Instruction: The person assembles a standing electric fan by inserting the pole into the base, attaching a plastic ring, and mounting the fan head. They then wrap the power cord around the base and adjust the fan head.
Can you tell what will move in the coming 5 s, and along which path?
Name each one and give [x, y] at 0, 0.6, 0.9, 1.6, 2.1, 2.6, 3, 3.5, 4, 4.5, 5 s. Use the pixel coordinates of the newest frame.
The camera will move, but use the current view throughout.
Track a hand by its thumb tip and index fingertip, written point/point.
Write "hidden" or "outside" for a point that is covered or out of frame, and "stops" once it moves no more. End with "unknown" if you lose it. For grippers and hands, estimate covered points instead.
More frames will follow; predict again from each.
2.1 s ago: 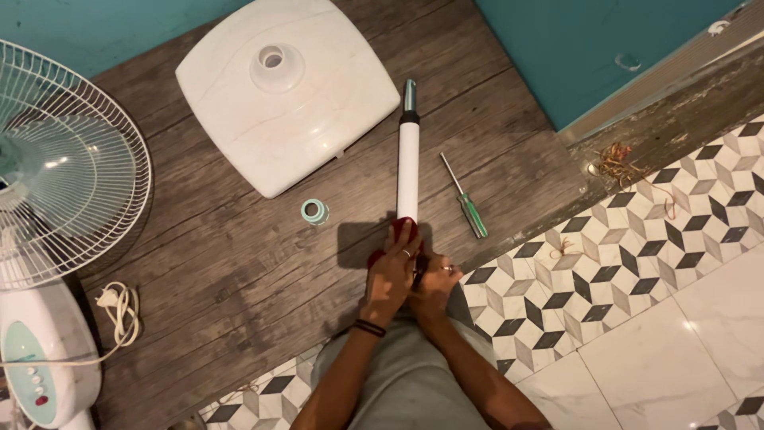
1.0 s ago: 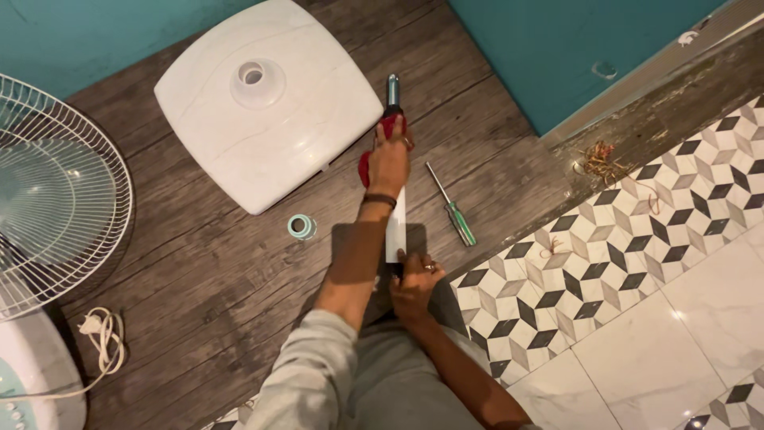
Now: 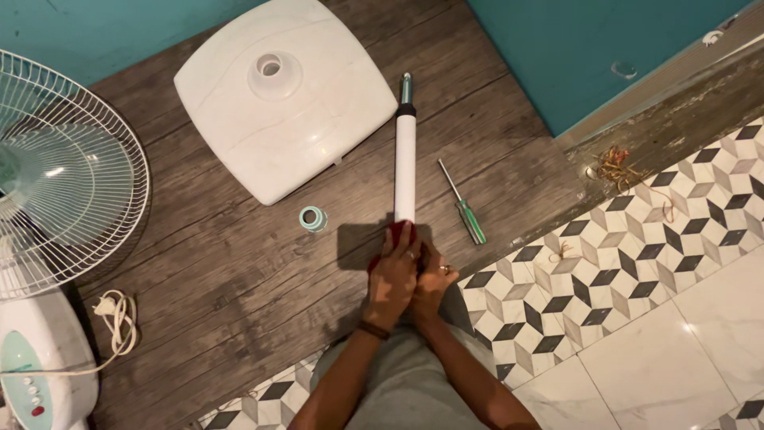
white fan pole with chrome tip: [406, 172] [408, 191] [405, 171] [403, 169] [408, 175] [410, 190] [438, 180] [472, 213] [496, 212] [494, 215] [493, 225]
red cloth: [396, 235] [397, 119] [400, 155] [397, 269] [389, 268] [416, 235] [413, 219] [528, 155] [548, 150] [542, 132] [557, 131]
left hand: [412, 263]/[418, 237] [413, 135]/[418, 132] [413, 174]/[417, 158] [401, 273]/[392, 265] [388, 261]/[381, 254] [415, 222]/[409, 218] [422, 223]/[425, 209] [484, 113]/[523, 110] [517, 113]/[524, 79] [579, 122]/[565, 134] [597, 126]/[575, 128]
right hand: [406, 257]/[425, 235] [408, 268]/[415, 256] [410, 267]/[416, 253] [402, 265]/[416, 240] [407, 264]/[420, 235] [406, 316]/[412, 261] [421, 288]/[435, 244] [439, 311]/[434, 278] [449, 301]/[444, 279] [448, 305]/[445, 283] [440, 318]/[428, 294]

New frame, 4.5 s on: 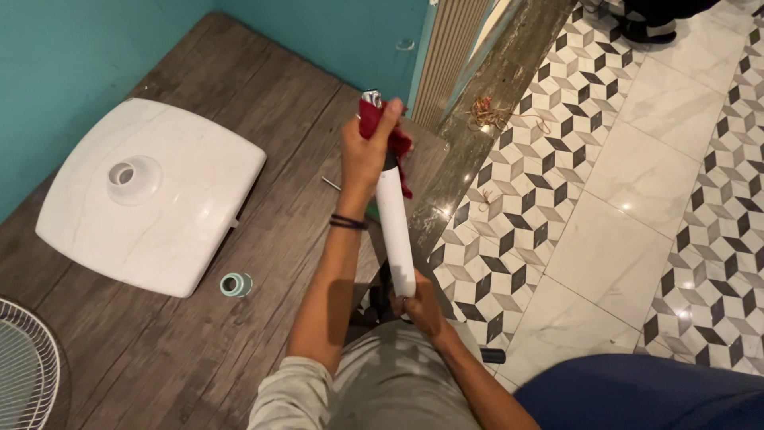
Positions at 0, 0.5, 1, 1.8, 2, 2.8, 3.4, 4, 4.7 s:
white fan pole with chrome tip: [390, 205] [395, 214] [380, 220] [365, 230] [394, 216] [345, 241] [345, 244] [326, 251] [324, 219]
red cloth: [380, 125] [392, 119] [370, 119] [332, 154] [392, 189] [327, 185] [317, 165] [306, 192] [338, 249]
left hand: [396, 105]/[400, 118] [415, 101]/[405, 110] [353, 75]/[370, 111] [338, 153]/[326, 133] [411, 198]/[382, 157] [315, 163]/[326, 174] [319, 154]/[324, 172] [291, 178]/[305, 180] [331, 258]/[320, 241]
right hand: [405, 300]/[393, 283] [402, 315]/[384, 300] [406, 326]/[382, 309] [390, 313]/[375, 307] [401, 280]/[404, 298] [407, 312]/[384, 333] [393, 330]/[372, 324] [386, 327]/[378, 332] [353, 287]/[351, 278]

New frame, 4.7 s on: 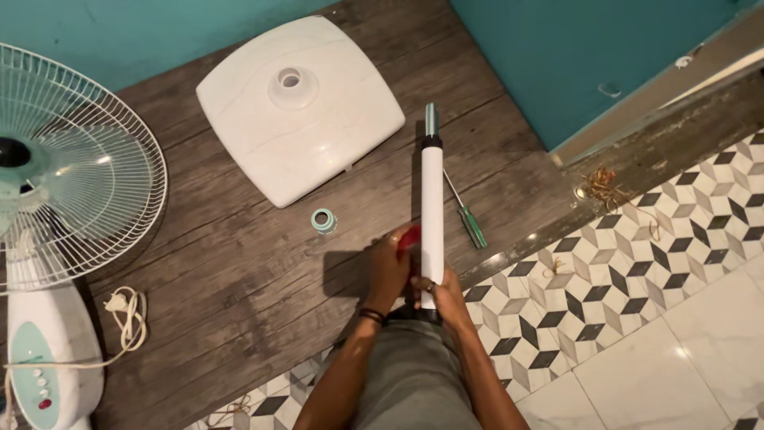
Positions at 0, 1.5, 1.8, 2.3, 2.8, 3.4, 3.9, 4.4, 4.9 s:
white fan pole with chrome tip: [432, 209] outside outside outside outside outside outside stops
red cloth: [409, 238] [351, 258] [351, 258] [351, 258] [351, 258] [351, 258] [351, 258] [364, 266] [371, 209]
mint green plastic ring: [323, 220] [323, 220] [323, 220] [323, 220] [323, 220] [323, 220] [316, 219] [356, 207] [383, 209]
left hand: [409, 245]/[407, 224] [295, 42]/[286, 48] outside/[269, 5] [295, 12]/[288, 16] [295, 23]/[286, 22] [291, 59]/[264, 38] [258, 174]/[261, 158] [373, 264]/[357, 239] [369, 211]/[365, 190]
right hand: [416, 281]/[417, 272] [292, 115]/[287, 93] [281, 78]/[279, 57] [286, 79]/[282, 51] [294, 86]/[281, 64] [292, 130]/[293, 101] [310, 232]/[306, 206] [363, 206]/[345, 180] [384, 212]/[368, 196]

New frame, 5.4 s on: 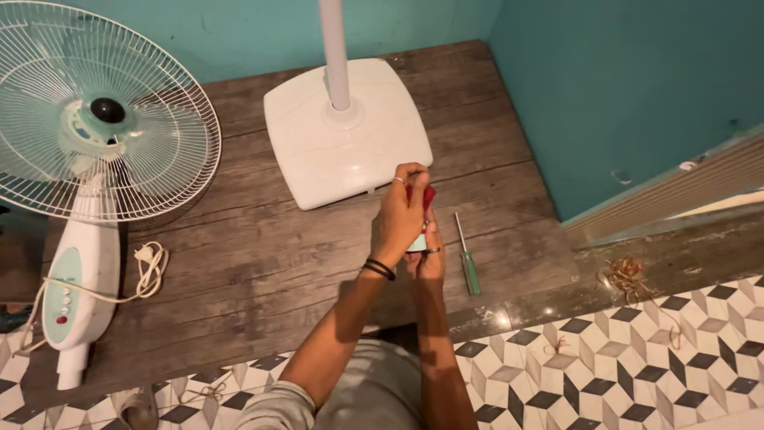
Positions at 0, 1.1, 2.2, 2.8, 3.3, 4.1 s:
red cloth: [423, 197] [345, 195] [336, 218] [338, 219] [333, 207] [327, 203]
mint green plastic ring: [417, 241] [362, 183] [357, 187] [357, 182] [354, 174] [347, 169]
left hand: [424, 177]/[425, 173] [318, 154]/[325, 151] [323, 177]/[331, 184] [321, 168]/[325, 170] [317, 164]/[323, 167] [305, 156]/[311, 160]
right hand: [437, 224]/[423, 201] [357, 163]/[354, 151] [327, 184]/[339, 149] [333, 184]/[345, 157] [336, 170]/[346, 145] [325, 181]/[336, 150]

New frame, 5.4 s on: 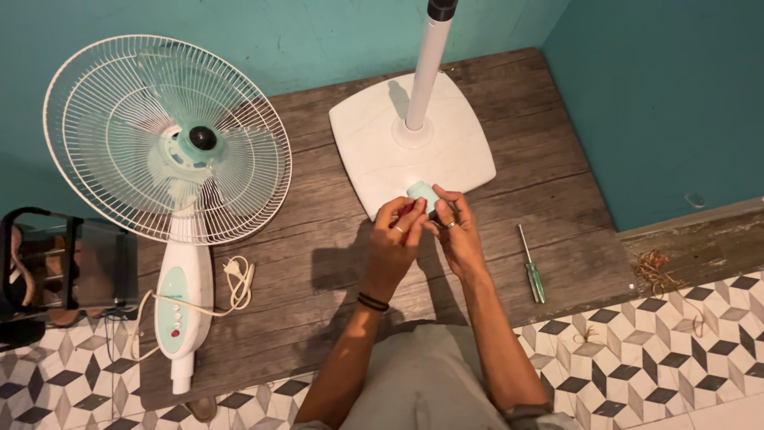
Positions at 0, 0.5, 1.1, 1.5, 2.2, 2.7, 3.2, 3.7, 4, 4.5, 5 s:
red cloth: [408, 214] [402, 238] [399, 233] [398, 233] [396, 235] [405, 241] [400, 234] [404, 240] [398, 235] [402, 237] [392, 235]
mint green plastic ring: [423, 196] [418, 204] [415, 203] [413, 201] [414, 204] [418, 203] [413, 206] [416, 201] [413, 205] [416, 202] [410, 210]
left hand: [420, 216]/[420, 200] [409, 213]/[404, 209] [405, 208]/[404, 201] [407, 210]/[407, 203] [410, 213]/[408, 206] [413, 216]/[408, 210] [406, 208]/[403, 202] [417, 219]/[414, 211] [408, 211]/[406, 204] [411, 217]/[410, 208] [401, 210]/[399, 204]
right hand: [440, 201]/[433, 190] [436, 208]/[428, 194] [423, 214]/[422, 192] [419, 217]/[420, 192] [418, 217]/[420, 187] [432, 208]/[427, 187] [430, 209]/[422, 195] [427, 210]/[426, 190] [428, 211]/[424, 193] [414, 228]/[419, 188] [407, 236]/[418, 196]

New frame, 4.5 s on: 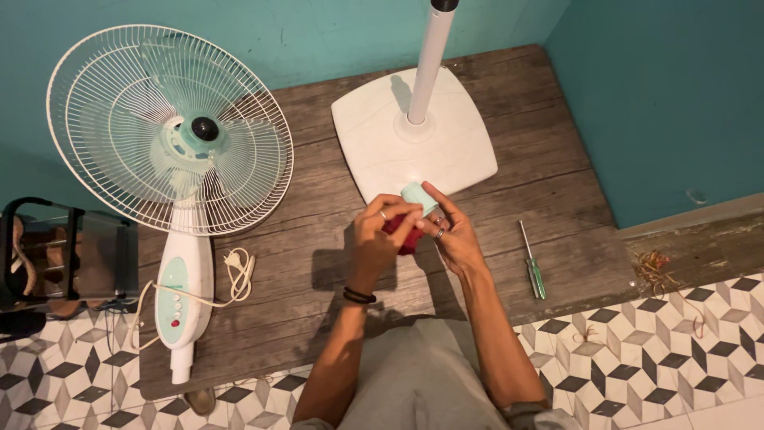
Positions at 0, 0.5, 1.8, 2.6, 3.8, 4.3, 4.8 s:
red cloth: [405, 233] [394, 231] [397, 229] [399, 229] hidden [373, 245] [373, 245]
mint green plastic ring: [419, 198] [413, 206] [413, 200] [416, 203] [419, 205] [425, 144] outside
left hand: [414, 213]/[413, 204] [404, 206]/[402, 200] [410, 207]/[411, 201] [407, 206]/[408, 201] [387, 214]/[384, 218] [430, 158]/[419, 132] outside
right hand: [417, 225]/[422, 185] [409, 233]/[421, 192] [410, 226]/[420, 190] [408, 226]/[426, 181] [416, 226]/[424, 190] [420, 164]/[445, 135] outside

